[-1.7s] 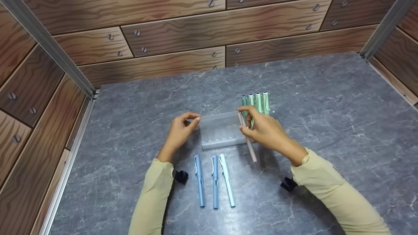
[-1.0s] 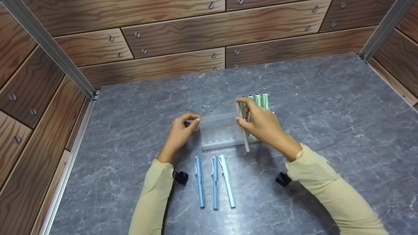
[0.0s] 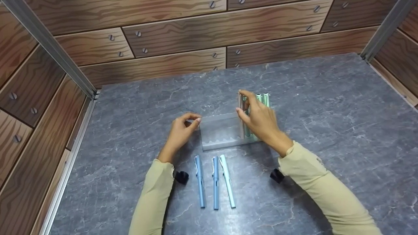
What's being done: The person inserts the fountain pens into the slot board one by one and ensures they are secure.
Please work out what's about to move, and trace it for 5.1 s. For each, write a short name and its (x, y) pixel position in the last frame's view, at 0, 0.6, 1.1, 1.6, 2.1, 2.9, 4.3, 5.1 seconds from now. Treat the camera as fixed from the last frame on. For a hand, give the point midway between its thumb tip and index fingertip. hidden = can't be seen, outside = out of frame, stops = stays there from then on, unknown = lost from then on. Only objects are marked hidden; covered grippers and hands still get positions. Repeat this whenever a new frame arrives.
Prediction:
right hand: (244, 104) (242, 107) (241, 108) (241, 109) (240, 110) (240, 111) (236, 124) (232, 150)

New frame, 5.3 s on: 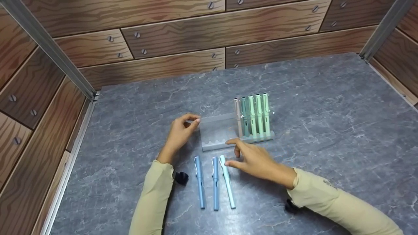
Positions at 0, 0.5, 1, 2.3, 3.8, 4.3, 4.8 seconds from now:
pale sky-blue fountain pen: (227, 181) (227, 181) (228, 182) (231, 181) (236, 178) (236, 171) (236, 162)
right hand: (231, 156) (228, 165) (226, 168) (228, 168) (230, 163) (232, 158) (235, 150)

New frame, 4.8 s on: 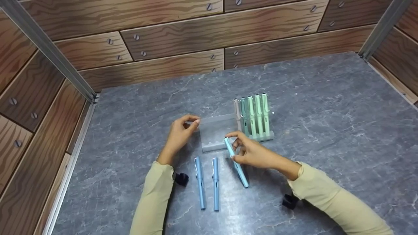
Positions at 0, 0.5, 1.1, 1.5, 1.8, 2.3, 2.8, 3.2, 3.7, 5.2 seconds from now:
pale sky-blue fountain pen: (236, 163) (237, 158) (237, 152) (235, 145) (234, 138) (234, 128) (234, 122) (233, 120) stops
right hand: (235, 150) (236, 145) (237, 141) (236, 134) (236, 128) (238, 120) (240, 114) (239, 114) (238, 116) (235, 115)

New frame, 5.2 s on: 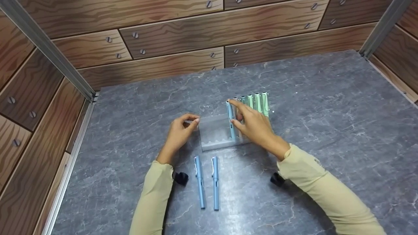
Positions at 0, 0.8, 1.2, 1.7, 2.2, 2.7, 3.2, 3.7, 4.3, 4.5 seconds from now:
right hand: (235, 114) (236, 112) (236, 112) (236, 112) (236, 115) (231, 131) (226, 148) (220, 159) (218, 164) (218, 165)

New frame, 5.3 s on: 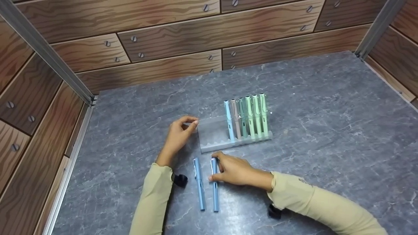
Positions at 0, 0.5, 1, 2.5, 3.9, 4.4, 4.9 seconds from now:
steel-blue fountain pen: (215, 185) (215, 185) (219, 185) (223, 179) (223, 152) (224, 144) (224, 137)
right hand: (217, 168) (217, 169) (218, 170) (222, 163) (225, 139) (226, 132) (227, 127)

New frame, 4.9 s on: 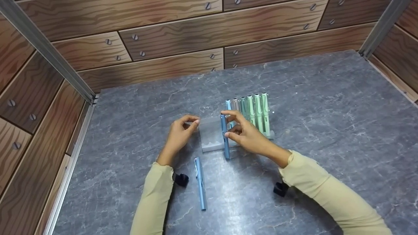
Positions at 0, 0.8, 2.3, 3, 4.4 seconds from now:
steel-blue fountain pen: (225, 136) (226, 129) (225, 125) stops
right hand: (228, 127) (230, 121) (229, 120) (228, 118) (227, 113)

